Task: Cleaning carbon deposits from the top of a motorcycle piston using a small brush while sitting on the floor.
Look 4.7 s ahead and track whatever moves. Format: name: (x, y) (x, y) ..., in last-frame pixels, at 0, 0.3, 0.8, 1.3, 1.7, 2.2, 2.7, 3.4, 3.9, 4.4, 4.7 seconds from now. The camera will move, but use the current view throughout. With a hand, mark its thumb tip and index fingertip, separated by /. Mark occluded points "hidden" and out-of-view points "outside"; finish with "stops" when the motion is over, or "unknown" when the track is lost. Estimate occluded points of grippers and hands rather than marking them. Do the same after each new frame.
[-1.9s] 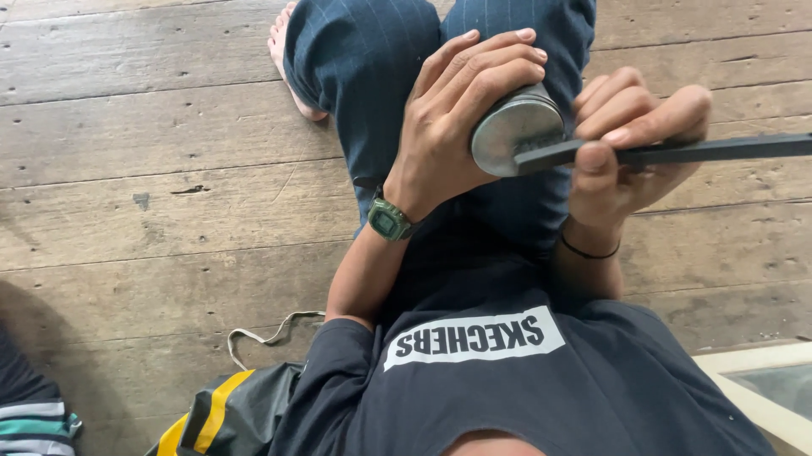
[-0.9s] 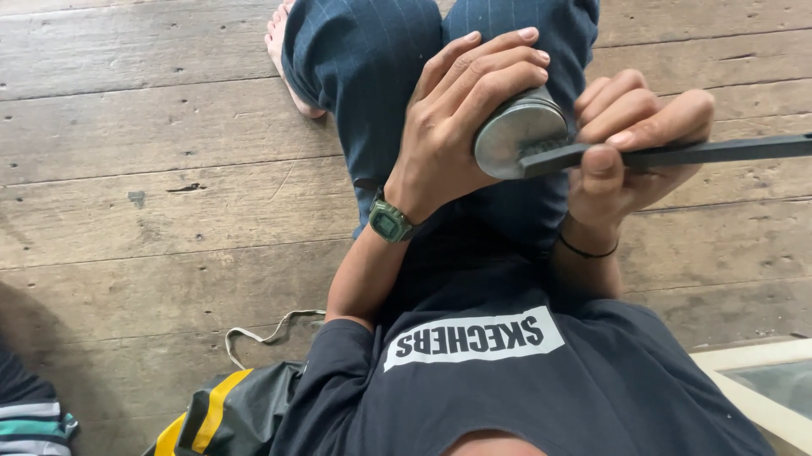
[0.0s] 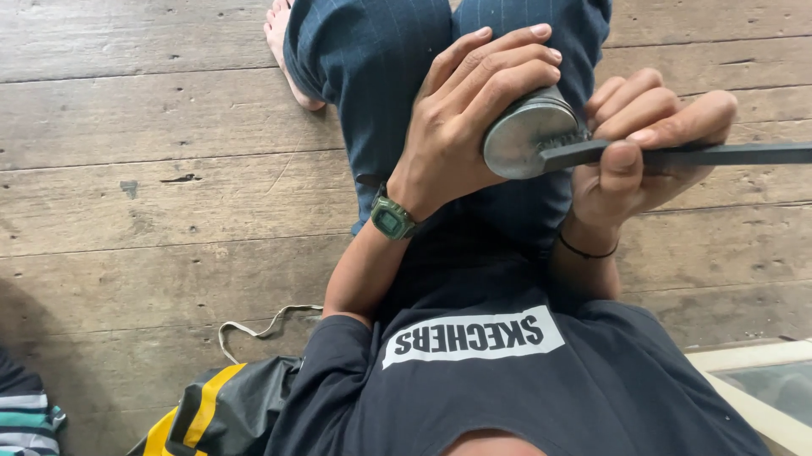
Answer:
black long-handled brush: (695, 155) (685, 157) (696, 150) (676, 163) (670, 164) (678, 159) (686, 156) (671, 160) (670, 160) (664, 157) (674, 152)
left hand: (556, 112)/(554, 77) (551, 113)/(554, 77) (552, 111)/(553, 79) (552, 114)/(552, 80) (554, 117)/(552, 78) (552, 115)/(551, 81) (552, 116)/(552, 82) (542, 117)/(548, 84) stops
right hand: (624, 146)/(651, 135) (613, 147)/(640, 138) (630, 136)/(654, 131) (600, 155)/(628, 147) (595, 159)/(624, 147) (603, 155)/(634, 143) (613, 148)/(640, 137) (599, 158)/(627, 145) (600, 155)/(625, 143) (593, 155)/(619, 144) (607, 153)/(629, 138)

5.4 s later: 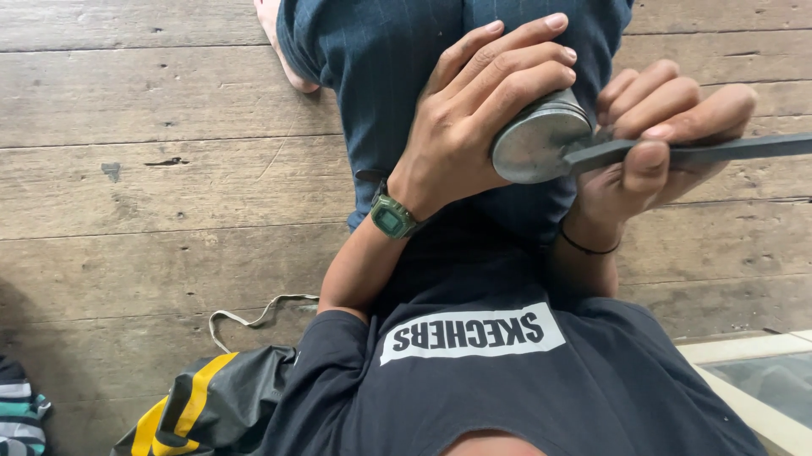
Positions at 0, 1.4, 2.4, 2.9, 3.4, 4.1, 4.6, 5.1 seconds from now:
black long-handled brush: (716, 149) (703, 155) (689, 160) (690, 158) (689, 157) (706, 160) (681, 172) (689, 160)
right hand: (658, 150)/(664, 135) (637, 155)/(652, 136) (627, 167)/(640, 143) (629, 161)/(641, 141) (633, 158)/(640, 141) (645, 159)/(661, 143) (616, 172)/(634, 155) (632, 165)/(641, 147)

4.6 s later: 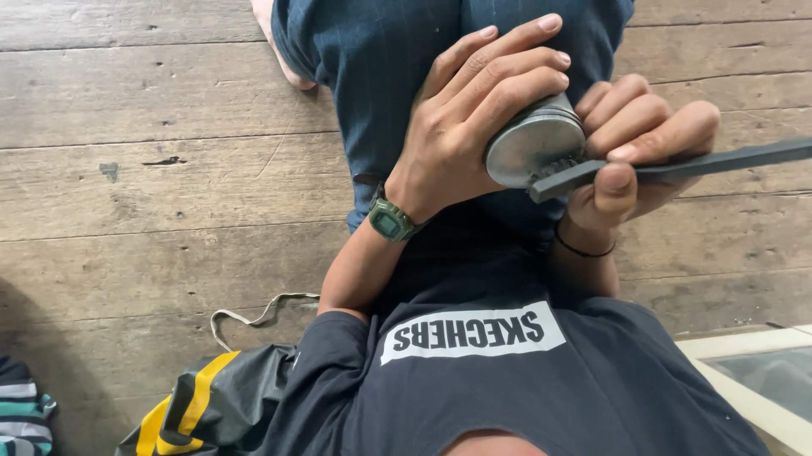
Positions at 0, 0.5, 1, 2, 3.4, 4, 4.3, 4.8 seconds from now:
silver metal piston: (535, 142) (537, 143) (538, 146) (533, 151) (530, 157) (528, 158) (527, 157) (518, 136)
black long-handled brush: (685, 168) (694, 155) (719, 149) (646, 110) (613, 105) (655, 89) (655, 89) (680, 88)
left hand: (548, 115)/(560, 85) (549, 116)/(563, 86) (557, 122)/(563, 90) (549, 124)/(558, 95) (543, 126)/(555, 101) (544, 134)/(554, 103) (548, 133)/(555, 101) (551, 122)/(549, 71)
right hand: (618, 169)/(636, 151) (634, 162)/(643, 142) (683, 138)/(685, 123) (623, 96)/(656, 77) (641, 118)/(637, 69) (678, 90)/(682, 87) (675, 91)/(710, 65) (689, 98)/(738, 44)

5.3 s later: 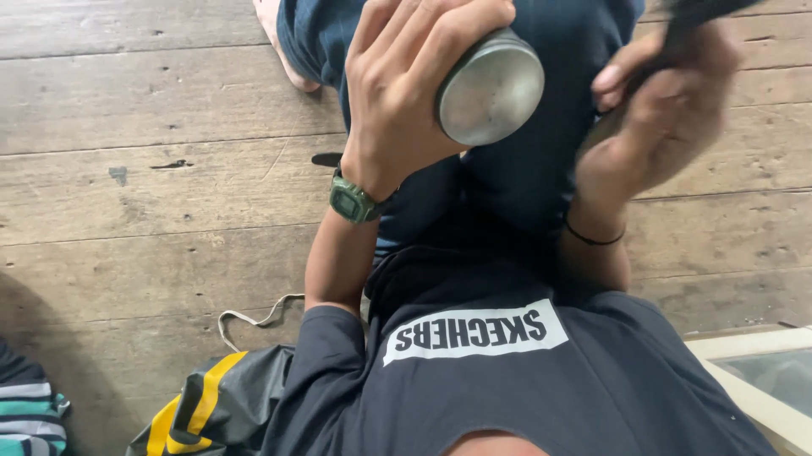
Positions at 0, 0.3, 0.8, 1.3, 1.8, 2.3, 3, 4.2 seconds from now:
silver metal piston: (490, 90) (486, 90) (479, 92) (481, 97) (466, 115) (460, 123) (458, 132) (459, 122)
black long-handled brush: (647, 70) (642, 74) (585, 129) (574, 147) (559, 143) (543, 152) (540, 159) (549, 125)
left hand: (523, 64)/(504, 17) (523, 68)/(499, 19) (512, 63)/(496, 23) (517, 77)/(501, 33) (497, 86)/(486, 54) (494, 98)/(480, 63) (490, 114)/(474, 75) (485, 92)/(478, 62)
right hand: (676, 71)/(685, 14) (654, 83)/(652, 29) (551, 130)/(562, 96) (528, 132)/(539, 109) (528, 136)/(539, 109) (512, 143)/(524, 126) (503, 155)/(516, 134) (515, 116)/(529, 97)

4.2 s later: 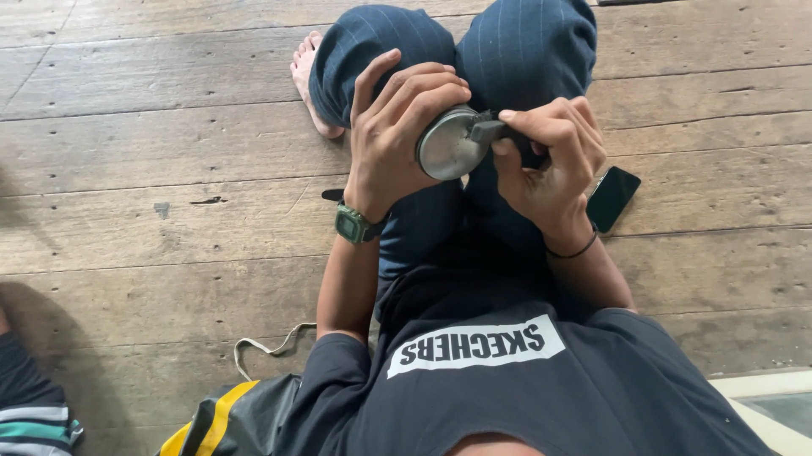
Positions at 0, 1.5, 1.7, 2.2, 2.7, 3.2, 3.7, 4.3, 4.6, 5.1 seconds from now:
silver metal piston: (453, 142) (444, 152) (444, 153) (443, 154) (441, 158) (437, 162) (436, 163) (437, 165) stops
black long-handled brush: (525, 142) (513, 161) (517, 153) (514, 162) (513, 159) (513, 156) (507, 167) (501, 178) stops
left hand: (473, 118)/(466, 95) (468, 131)/(458, 107) (467, 130)/(459, 108) (466, 134)/(458, 109) (463, 134)/(455, 115) (458, 137)/(453, 119) (456, 135)/(451, 121) (457, 143)/(451, 124) stops
right hand: (496, 135)/(509, 122) (485, 158)/(499, 142) (490, 147)/(503, 135) (482, 160)/(500, 143) (484, 152)/(502, 143) (487, 149)/(503, 139) (481, 168)/(497, 147) (475, 182)/(488, 157) (479, 173)/(494, 149) (477, 179)/(490, 153)

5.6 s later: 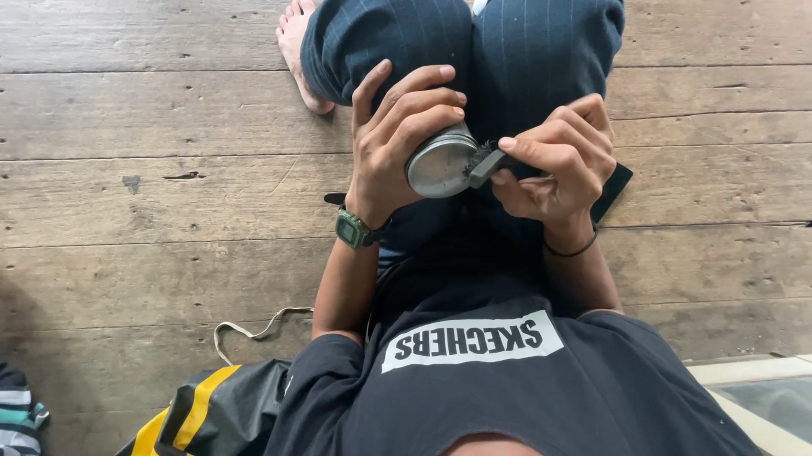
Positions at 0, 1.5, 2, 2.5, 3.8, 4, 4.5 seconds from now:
left hand: (463, 131)/(461, 116) (459, 137)/(459, 122) (462, 136)/(457, 120) (461, 136)/(456, 121) (475, 157)/(455, 126) (454, 137)/(455, 126) (457, 141)/(456, 126)
right hand: (494, 171)/(508, 143) (493, 170)/(505, 144) (498, 159)/(517, 136) (499, 174)/(515, 145) (510, 185)/(519, 148) (491, 164)/(506, 138) (498, 164)/(511, 137)

